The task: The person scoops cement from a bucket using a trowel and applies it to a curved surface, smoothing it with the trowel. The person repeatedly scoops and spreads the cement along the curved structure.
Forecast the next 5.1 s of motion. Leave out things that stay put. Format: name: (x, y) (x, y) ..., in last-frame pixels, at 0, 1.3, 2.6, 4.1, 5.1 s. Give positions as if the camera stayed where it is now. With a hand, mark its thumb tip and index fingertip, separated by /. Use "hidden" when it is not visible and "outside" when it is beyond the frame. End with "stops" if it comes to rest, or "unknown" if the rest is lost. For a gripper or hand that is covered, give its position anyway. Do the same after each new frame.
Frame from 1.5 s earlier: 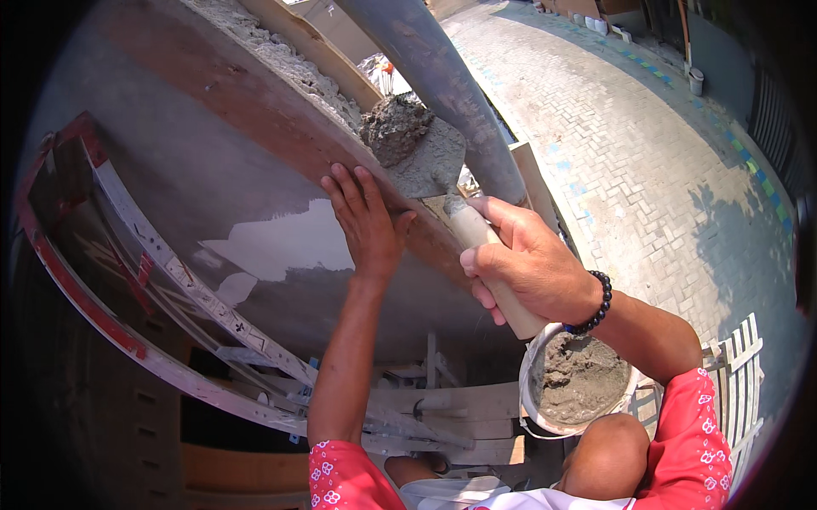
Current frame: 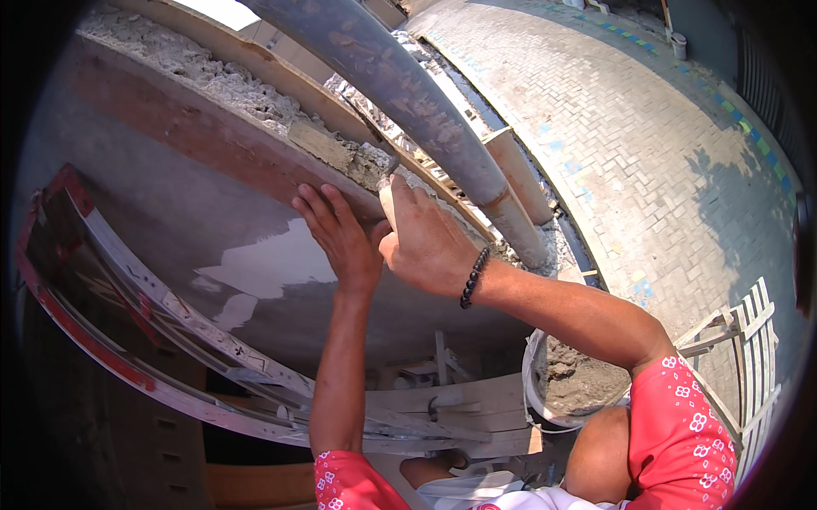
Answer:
masonry trowel with pale handle: (387, 172) (390, 254) (602, 359) (405, 193) (358, 182)
right hand: (396, 233)/(403, 176) (421, 352)/(409, 286) (620, 363)/(619, 355) (404, 244)/(409, 228) (357, 260)/(366, 237)

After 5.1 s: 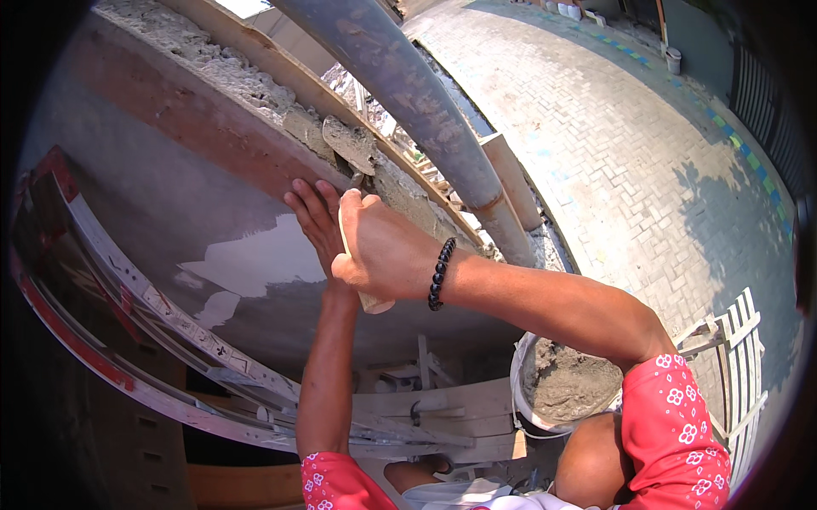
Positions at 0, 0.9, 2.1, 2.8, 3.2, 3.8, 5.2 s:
masonry trowel with pale handle: (356, 176) (404, 241) (456, 256) (307, 186) (475, 283) (636, 341) (509, 296)
left hand: (368, 206)/(323, 179) (375, 218)/(317, 183) (376, 217)/(320, 180) (376, 226)/(321, 187) (372, 220)/(313, 182) stops
right hand: (352, 257)/(361, 234) (413, 332)/(417, 255) (449, 332)/(460, 270) (288, 306)/(304, 223) (517, 352)/(493, 296) (668, 353)/(671, 342) (531, 352)/(521, 317)

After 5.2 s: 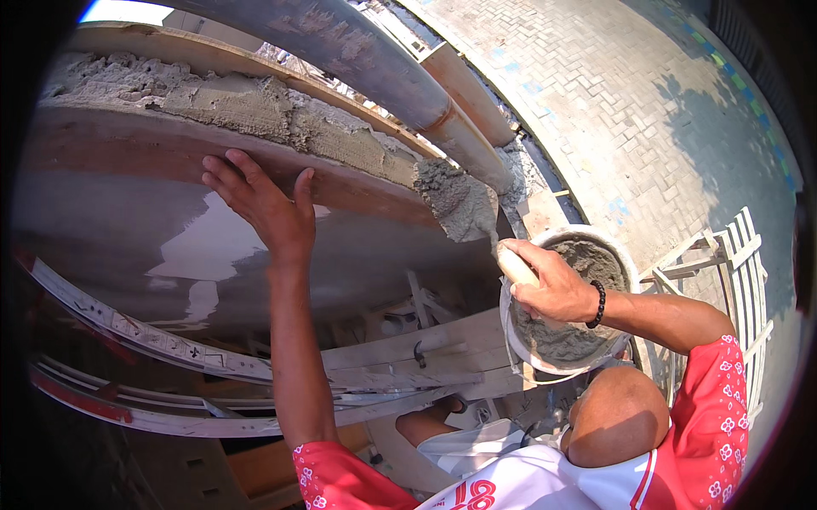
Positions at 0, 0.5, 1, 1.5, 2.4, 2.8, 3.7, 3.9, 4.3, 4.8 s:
masonry trowel with pale handle: (485, 227) (444, 184) (411, 187) (410, 205) (422, 175) (395, 177) (428, 204) (398, 211) (461, 255) (469, 202)
right hand: (519, 291)/(504, 250) (447, 237)/(448, 211) (408, 248)/(411, 206) (422, 281)/(413, 232) (414, 230)/(425, 210) (392, 251)/(394, 209) (416, 264)/(430, 222) (390, 291)/(402, 235) (467, 330)/(467, 271) (458, 229)/(473, 213)

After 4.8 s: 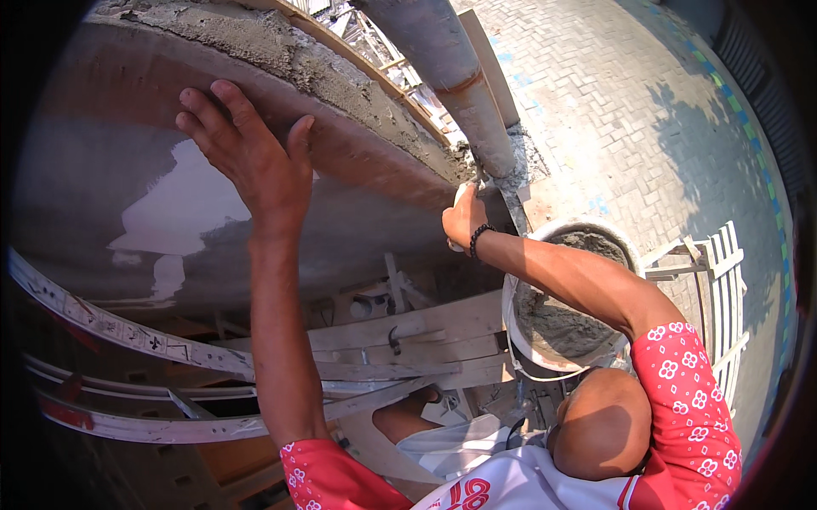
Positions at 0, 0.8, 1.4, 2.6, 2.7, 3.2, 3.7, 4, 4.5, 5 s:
masonry trowel with pale handle: (465, 182) (464, 181) (467, 188) (457, 180) (447, 180) (469, 194) (453, 182) (449, 185) (468, 183) (449, 184)
right hand: (451, 210)/(467, 194) (455, 212)/(470, 185) (467, 215)/(471, 199) (445, 212)/(451, 195) (440, 221)/(447, 197) (453, 227)/(463, 202) (444, 216)/(447, 201) (439, 239)/(445, 204) (452, 210)/(461, 195) (440, 238)/(447, 201)

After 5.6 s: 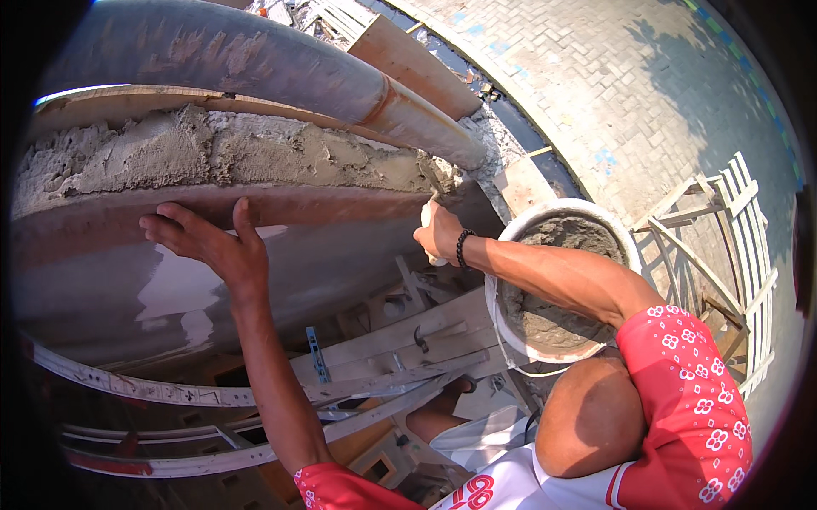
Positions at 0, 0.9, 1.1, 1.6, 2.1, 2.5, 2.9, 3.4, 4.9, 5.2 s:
masonry trowel with pale handle: (434, 195) (566, 234) (637, 242) (606, 228) (605, 262) (608, 283) (489, 230) (436, 198) (430, 251) (447, 206)
right hand: (421, 235)/(431, 211) (618, 295)/(595, 251) (695, 293)/(681, 260) (659, 255)/(664, 242) (651, 282)/(632, 274) (658, 318)/(633, 287) (532, 291)/(514, 259) (450, 245)/(451, 221) (453, 330)/(441, 263) (440, 264)/(455, 236)

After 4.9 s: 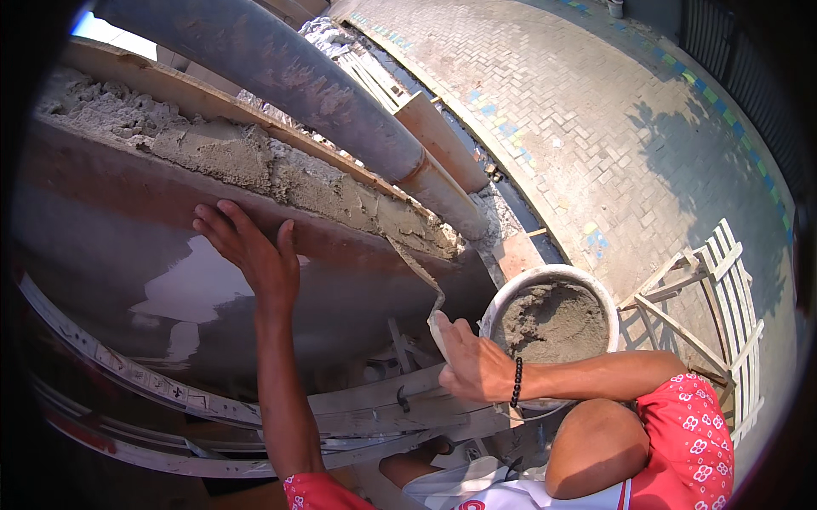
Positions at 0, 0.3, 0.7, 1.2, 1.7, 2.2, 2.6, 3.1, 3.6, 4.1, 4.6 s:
masonry trowel with pale handle: (438, 300) (454, 266) (424, 254) (428, 288) (449, 262) (413, 248) (385, 258) (441, 299) (430, 237) (378, 246) (362, 267)
right hand: (450, 372)/(446, 312) (443, 316)/(457, 294) (409, 298)/(422, 276) (418, 354)/(429, 311) (433, 305)/(443, 274) (402, 295)/(408, 267) (379, 335)/(389, 281) (442, 365)/(446, 308) (413, 273)/(418, 258) (373, 321)/(385, 265) (373, 361)/(372, 290)

